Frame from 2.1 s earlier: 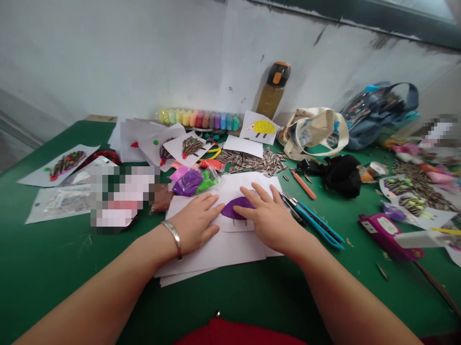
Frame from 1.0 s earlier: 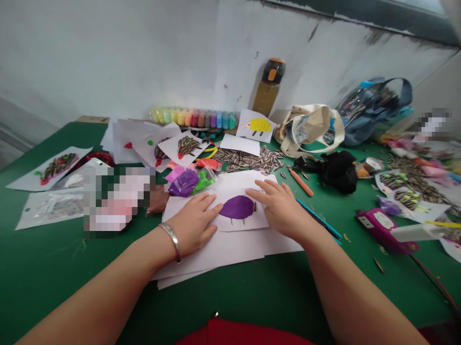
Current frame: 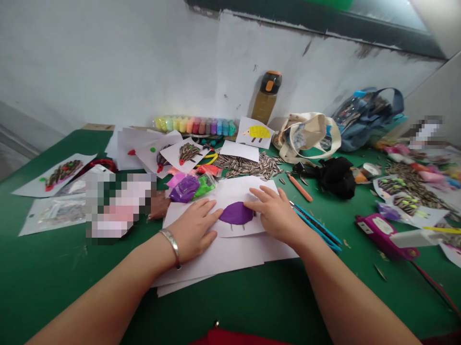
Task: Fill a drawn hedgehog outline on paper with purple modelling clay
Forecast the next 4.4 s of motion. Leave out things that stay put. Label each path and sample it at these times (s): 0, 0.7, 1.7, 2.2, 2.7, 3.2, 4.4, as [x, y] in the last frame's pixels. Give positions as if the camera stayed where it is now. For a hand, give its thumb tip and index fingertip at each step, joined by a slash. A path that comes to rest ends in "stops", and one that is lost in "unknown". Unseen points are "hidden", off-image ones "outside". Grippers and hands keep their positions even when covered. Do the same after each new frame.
left hand: [213, 230]/[222, 211] [214, 230]/[223, 210] [216, 233]/[220, 212] [214, 235]/[220, 212] [214, 235]/[219, 212] [214, 235]/[220, 211] [218, 240]/[225, 213]
right hand: [267, 211]/[244, 204] [266, 210]/[244, 203] [263, 217]/[243, 210] [234, 226]/[218, 218] [238, 228]/[220, 222] [256, 216]/[233, 206] [239, 225]/[229, 209]

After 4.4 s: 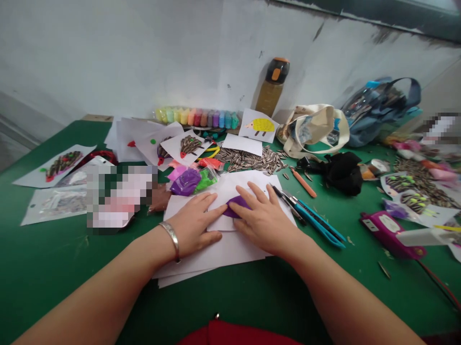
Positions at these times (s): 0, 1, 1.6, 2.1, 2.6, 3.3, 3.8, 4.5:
left hand: [219, 234]/[226, 207] [218, 232]/[223, 206] [215, 229]/[222, 205] [213, 232]/[222, 206] [213, 206]/[216, 197] [197, 191]/[196, 178] [188, 182]/[192, 173] [183, 179]/[182, 167]
right hand: [240, 219]/[231, 203] [239, 215]/[239, 192] [241, 227]/[242, 204] [247, 216]/[243, 204] [261, 212]/[255, 216] [261, 209]/[264, 214] [261, 206]/[263, 212] [259, 205]/[258, 209]

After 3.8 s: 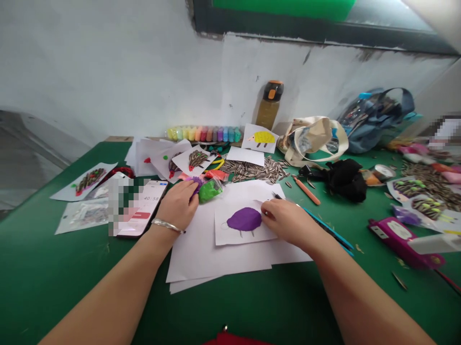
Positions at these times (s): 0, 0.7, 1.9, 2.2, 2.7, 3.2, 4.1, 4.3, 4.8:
bag of pink clay: [189, 180] [191, 185] [240, 206] [240, 210] [236, 216] [236, 217] [234, 222] stops
bag of purple clay: [197, 185] [202, 194] stops
left hand: [197, 192]/[200, 184] [192, 189]/[192, 178] [235, 213]/[230, 193] [240, 217]/[240, 206] [243, 221]/[242, 213] [241, 219]/[240, 214] [243, 222]/[244, 218] [242, 222]/[242, 218] [239, 221]/[242, 221]
right hand: [266, 214]/[268, 219] [264, 212]/[263, 216] [242, 217]/[233, 209] [243, 217]/[236, 208] [244, 218]/[237, 214] [243, 218]/[237, 215] [245, 220]/[239, 220] [245, 220]/[245, 229] [244, 221]/[242, 222]

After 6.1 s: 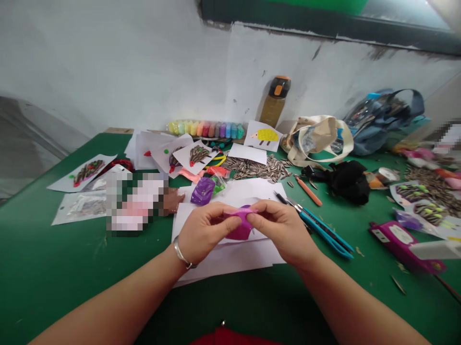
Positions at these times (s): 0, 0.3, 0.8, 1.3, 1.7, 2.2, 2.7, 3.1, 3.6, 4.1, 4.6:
bag of pink clay: [240, 224] [239, 240] [234, 242] [230, 237] [229, 228] [230, 233] [226, 225] [227, 227] [226, 228] [228, 226] [224, 218]
left hand: [240, 219]/[243, 217] [242, 233]/[245, 237] [241, 238]/[240, 246] [238, 232]/[236, 240] [241, 231]/[241, 229] [239, 235]/[239, 237] [235, 224]/[235, 227] [236, 226]/[236, 230] [234, 228]/[235, 230] [235, 226]/[232, 230] [232, 214]/[229, 216]
right hand: [247, 217]/[247, 216] [247, 227]/[242, 225] [251, 236]/[245, 240] [248, 235]/[244, 242] [246, 229]/[239, 233] [249, 237]/[242, 243] [243, 229]/[236, 229] [244, 229]/[241, 234] [243, 228]/[239, 233] [243, 227]/[235, 228] [249, 217]/[249, 217]

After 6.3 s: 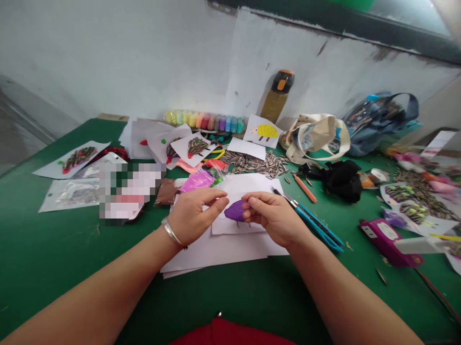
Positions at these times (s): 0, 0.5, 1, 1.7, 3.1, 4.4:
right hand: [249, 198]/[244, 199] [252, 209]/[246, 194] [255, 192]/[248, 194] [257, 196]/[248, 192] [253, 202]/[249, 192] [251, 200]/[251, 199]

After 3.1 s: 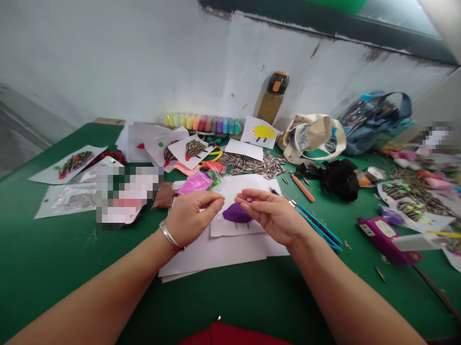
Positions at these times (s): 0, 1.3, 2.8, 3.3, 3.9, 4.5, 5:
tiny piece of pink clay: [249, 199] hidden hidden hidden hidden [220, 218] [221, 218]
left hand: [223, 201]/[227, 204] [222, 203]/[226, 208] [216, 216]/[216, 220] [216, 216]/[214, 222] [217, 216]/[216, 221] [217, 216]/[220, 219] [218, 218]/[223, 219]
right hand: [251, 203]/[246, 193] [249, 201]/[249, 200] [227, 227]/[218, 218] [232, 227]/[220, 222] [234, 225]/[219, 219] [236, 224]/[219, 219] [236, 227]/[220, 225]

